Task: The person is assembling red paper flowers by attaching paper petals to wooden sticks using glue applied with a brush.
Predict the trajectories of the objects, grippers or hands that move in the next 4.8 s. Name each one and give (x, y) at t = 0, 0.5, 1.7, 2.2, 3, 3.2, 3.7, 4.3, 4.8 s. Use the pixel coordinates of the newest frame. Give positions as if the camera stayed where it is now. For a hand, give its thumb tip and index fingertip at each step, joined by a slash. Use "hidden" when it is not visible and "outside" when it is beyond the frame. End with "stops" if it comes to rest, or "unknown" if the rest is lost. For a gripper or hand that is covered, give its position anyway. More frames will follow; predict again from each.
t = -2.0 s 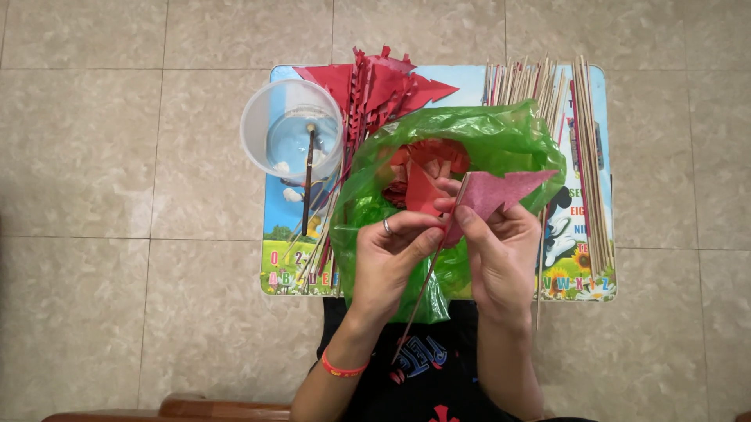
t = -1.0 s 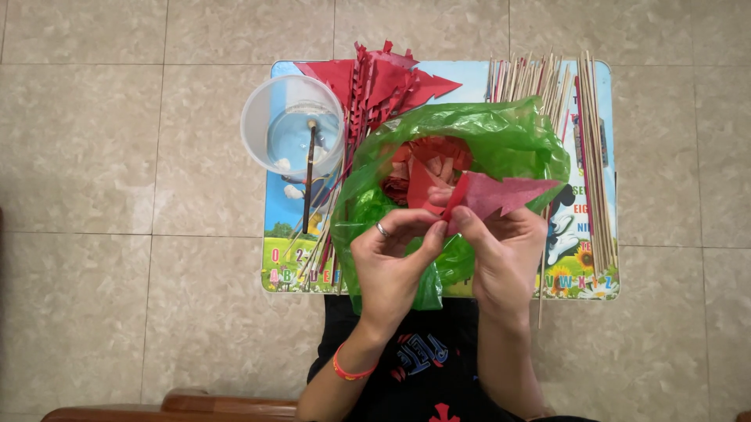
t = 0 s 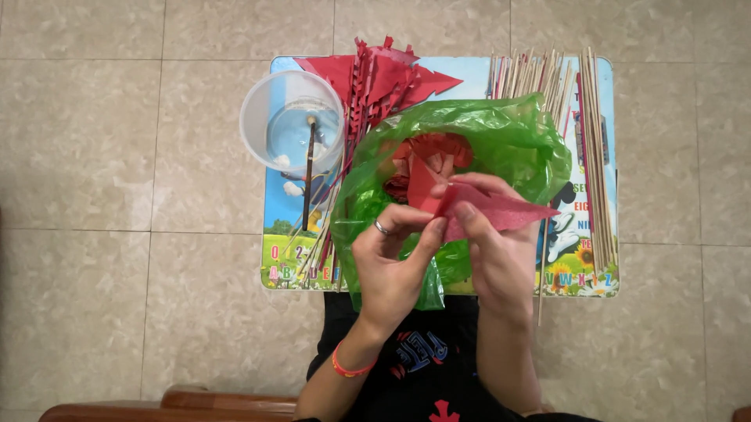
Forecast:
red triangular paper flag: (490, 211) (490, 202) (495, 197) (490, 201) (406, 194) (352, 148) (391, 126) (383, 80) (375, 74)
thin wooden stick: (425, 267) (418, 273) (415, 277) (417, 274) (375, 267) (340, 235) (356, 195) (361, 149) hidden
green plastic bag of paper cutouts: (448, 198) (448, 198) (448, 198) (448, 198) (448, 198) (448, 198) (458, 206) (468, 218) (465, 223)
left hand: (441, 225)/(434, 218) (442, 223)/(438, 209) (438, 226)/(433, 219) (435, 233)/(432, 225) (377, 265)/(388, 251) (341, 229)/(349, 213) (358, 193)/(362, 177) (368, 158)/(364, 121) (408, 224)/(419, 190)
right hand: (462, 205)/(461, 180) (462, 196)/(467, 175) (448, 195)/(478, 127) (452, 192)/(477, 132) (464, 188)/(482, 120) (467, 183)/(479, 116) (417, 247)/(432, 186) (474, 239)/(480, 204) (567, 212)/(587, 192)

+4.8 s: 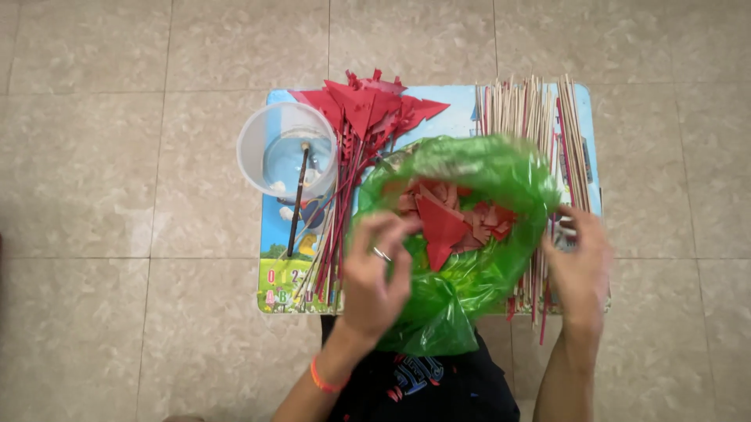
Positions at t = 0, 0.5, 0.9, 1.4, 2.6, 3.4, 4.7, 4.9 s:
red triangular paper flag: (440, 227) (444, 218) (443, 215) (436, 207) (424, 218) (361, 248) (342, 301) (339, 296)
thin wooden stick: hidden hidden (565, 189) (565, 188) (529, 186) (421, 258) (322, 266) (320, 267)
dark-handled glue brush: (298, 199) (298, 199) (298, 199) (298, 199) (298, 199) (298, 199) (383, 146) (397, 152)
left hand: (395, 242)/(404, 209) (451, 260)/(444, 212) (443, 241)/(431, 197) (427, 230)/(425, 217) (400, 244)/(401, 232) (365, 260)/(369, 242) (327, 268)/(348, 293) (322, 263)/(345, 291)
right hand: (550, 224)/(568, 204) (534, 211)/(549, 187) (558, 197)/(566, 184) (568, 194)/(570, 182) (527, 241)/(514, 215) (418, 267)/(410, 263) (391, 129)/(368, 145) (414, 138)/(386, 150)

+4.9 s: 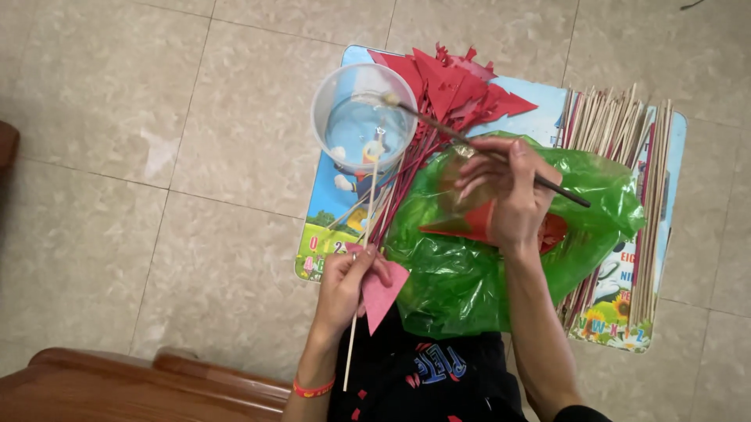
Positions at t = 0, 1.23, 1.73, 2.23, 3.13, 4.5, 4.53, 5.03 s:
red triangular paper flag: (383, 287) (378, 276) (377, 273) (376, 272) (375, 275) (459, 288) (462, 289) (403, 197)
thin wooden stick: (365, 252) (357, 240) (355, 239) (356, 239) (355, 241) (450, 223) (457, 220) (488, 275)
dark-handled glue brush: (487, 152) (458, 159) (454, 149) (461, 164) (458, 157) (409, 149) stops
left hand: (369, 249)/(386, 282) (359, 234)/(379, 266) (358, 234)/(378, 264) (359, 234)/(380, 264) (360, 235)/(379, 266) (448, 268)/(457, 268) (449, 268)/(458, 266) (416, 206)/(368, 147)
right hand: (518, 143)/(477, 148) (484, 154)/(446, 154) (482, 140)/(444, 143) (490, 153)/(450, 161) (487, 147)/(446, 147) (454, 245)/(451, 237) (456, 243)/(452, 237) (490, 294)/(477, 284)

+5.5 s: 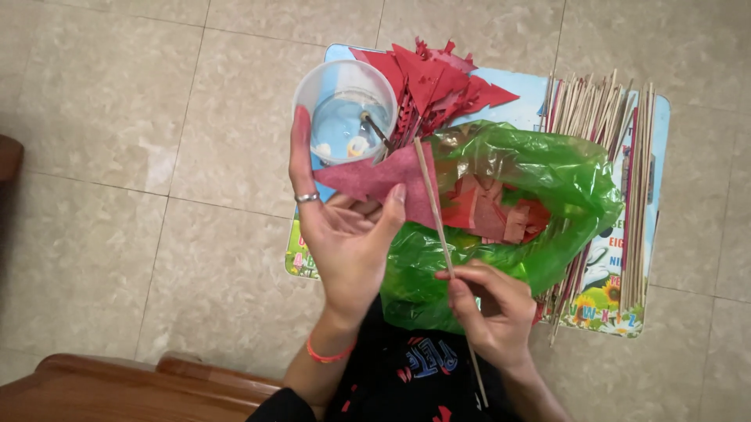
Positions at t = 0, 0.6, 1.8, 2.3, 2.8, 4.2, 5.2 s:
red triangular paper flag: (393, 183) (400, 182) (399, 181) (392, 203) (458, 182) (479, 214) (473, 211)
left hand: (409, 191)/(300, 114) (359, 200)/(314, 145) (413, 203)/(432, 191) (402, 214)/(432, 187) (420, 199)/(422, 180) (443, 230)/(443, 198) (439, 222)/(430, 212)
right hand: (453, 279)/(445, 271) (452, 278)/(443, 269) (454, 280)/(443, 276) (456, 284)/(442, 282) (451, 280)/(438, 276) (451, 243)/(444, 235) (445, 243)/(446, 221)

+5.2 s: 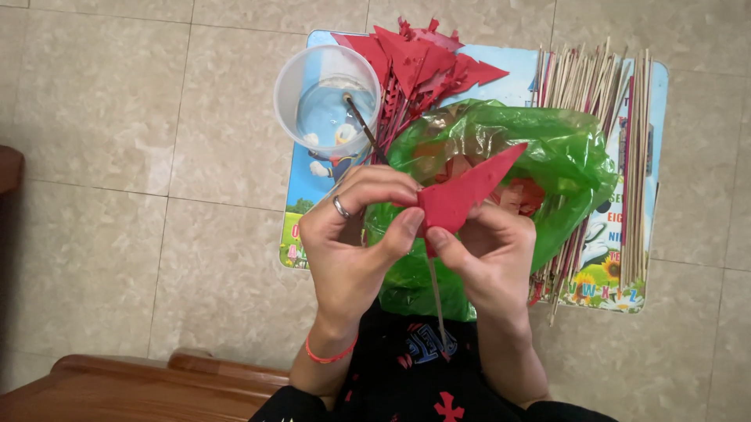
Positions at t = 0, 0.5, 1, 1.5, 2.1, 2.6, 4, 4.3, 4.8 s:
red triangular paper flag: (458, 197) (457, 200) (432, 193) (419, 196) (441, 205) (439, 199) (416, 45) (394, 43) (407, 41)
thin wooden stick: (432, 270) (430, 270) (423, 268) (413, 272) (416, 275) (423, 279) (383, 160) (376, 149) (384, 144)
left hand: (421, 211)/(410, 202) (419, 200)/(411, 188) (390, 189)/(385, 188) (358, 163)/(352, 159) (408, 194)/(418, 193) (325, 160)/(367, 159) (377, 189)/(373, 184) (370, 164)/(365, 150) (388, 203)/(392, 195)
right hand: (433, 232)/(433, 208) (429, 232)/(429, 209) (410, 243)/(412, 220) (404, 247)/(408, 235) (412, 252)/(412, 232) (418, 249)/(424, 243) (411, 187)/(415, 159) (435, 214)/(429, 188) (593, 205)/(604, 187)

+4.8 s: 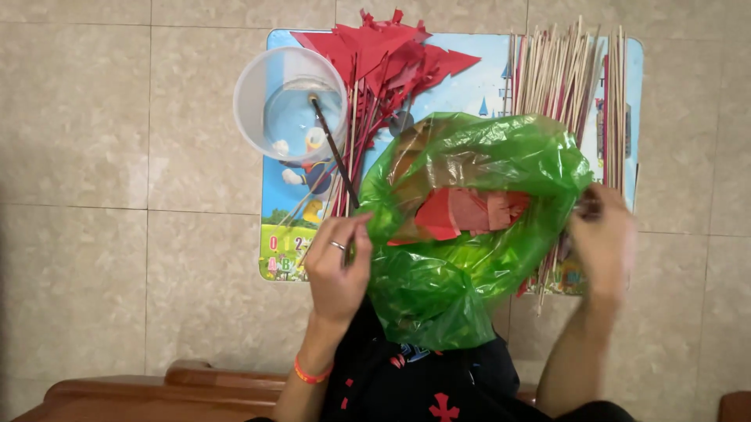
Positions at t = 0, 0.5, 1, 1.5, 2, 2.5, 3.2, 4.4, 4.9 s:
thin wooden stick: (596, 176) (605, 166) (727, 198) (726, 203) (574, 194) (626, 171) (634, 176) (587, 167) (558, 208)
small fringed red paper cutout: hidden hidden hidden (502, 205) (529, 218) (479, 211) hidden hidden hidden
small fringed red paper cutout: hidden hidden hidden hidden hidden hidden hidden (498, 189) (531, 211)
left hand: (361, 226)/(364, 217) (453, 252)/(455, 234) (500, 226)/(477, 196) (504, 212)/(491, 198) (520, 251)/(518, 200) (460, 246)/(472, 209) (510, 196)/(508, 178) (475, 193)/(483, 176) (494, 223)/(497, 194)
right hand: (574, 205)/(585, 186) (606, 178)/(596, 176) (709, 215)/(750, 183) (719, 219)/(725, 193) (551, 245)/(559, 208) (604, 205)/(590, 191) (617, 211)/(600, 196) (537, 214)/(547, 183) (535, 212)/(541, 193)

